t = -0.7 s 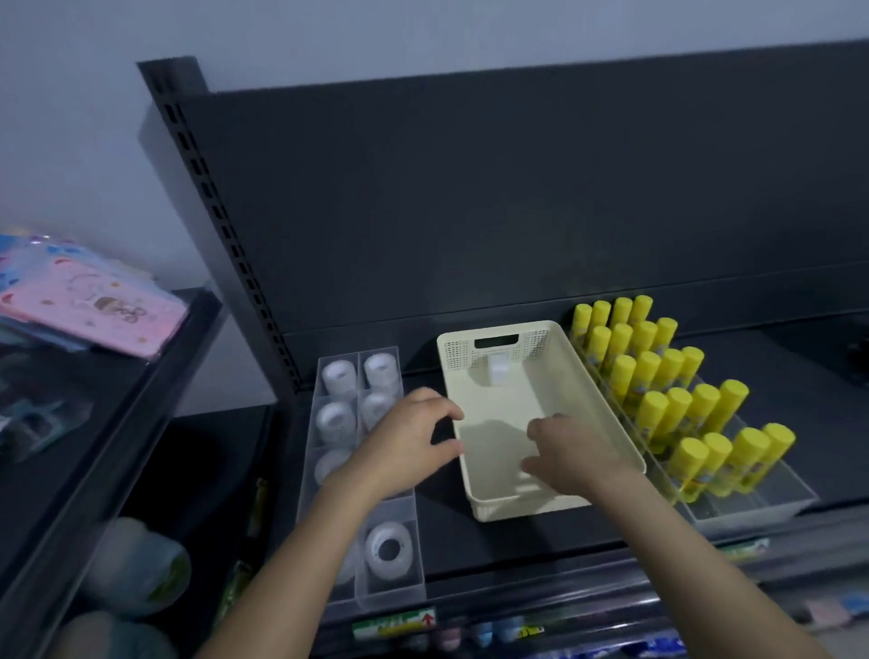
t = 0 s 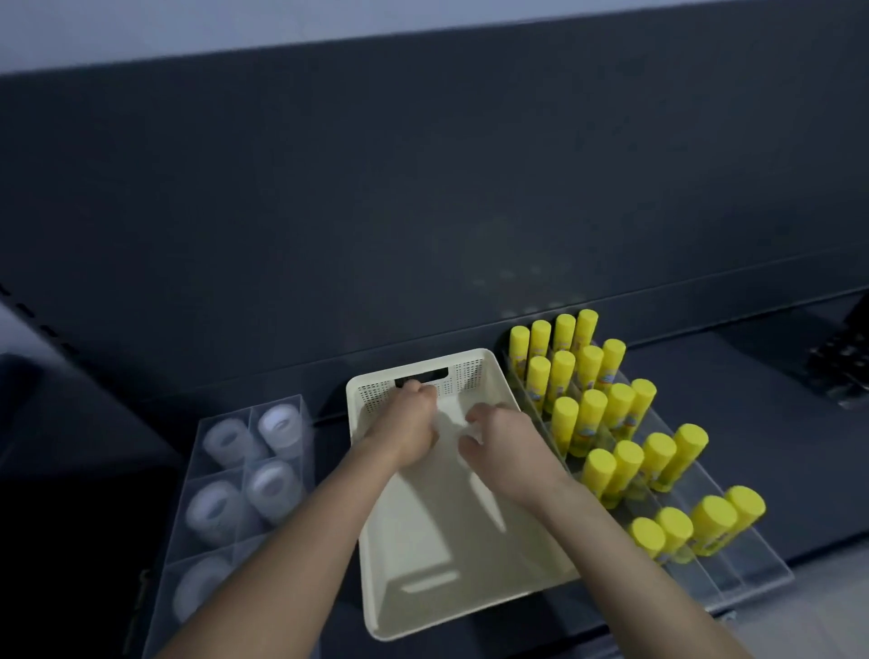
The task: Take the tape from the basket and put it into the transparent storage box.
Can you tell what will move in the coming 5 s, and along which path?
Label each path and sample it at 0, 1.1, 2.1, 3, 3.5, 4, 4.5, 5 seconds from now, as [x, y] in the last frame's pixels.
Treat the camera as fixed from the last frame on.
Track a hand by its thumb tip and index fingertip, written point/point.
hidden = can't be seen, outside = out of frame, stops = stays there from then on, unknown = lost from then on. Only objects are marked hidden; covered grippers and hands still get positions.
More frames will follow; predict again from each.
cream plastic basket: [455, 496] [455, 496] [455, 496] [455, 496] [455, 485] [436, 508] outside outside
clear tape roll: hidden [194, 657] [232, 572] [232, 572] [232, 572] [232, 572] [232, 572] hidden
clear tape roll: hidden [308, 596] [290, 549] [290, 549] [290, 549] [290, 549] [290, 549] hidden
left hand: [429, 426]/[427, 408] outside/[204, 629] [192, 647]/[190, 613] [379, 495]/[351, 454] [376, 473]/[362, 435] [356, 473]/[337, 436] [696, 603]/[680, 530] outside
right hand: [469, 428]/[470, 417] outside/[240, 602] [328, 583]/[332, 541] [472, 489]/[474, 459] [530, 446]/[523, 411] [535, 467]/[526, 436] outside outside

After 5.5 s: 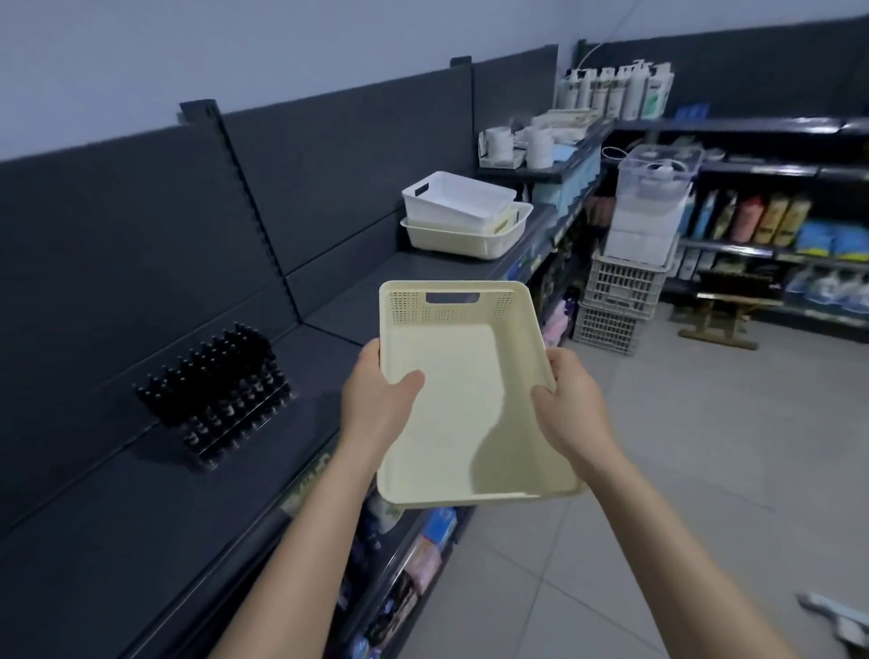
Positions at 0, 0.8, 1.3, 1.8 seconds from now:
cream plastic basket: [468, 394] [539, 231] [513, 160] [472, 164]
left hand: [413, 374]/[405, 345] [513, 218]/[503, 206] [489, 157]/[484, 142] [451, 162]/[440, 156]
right hand: [545, 390]/[536, 362] [571, 227]/[568, 218] [528, 157]/[524, 151] [482, 157]/[478, 155]

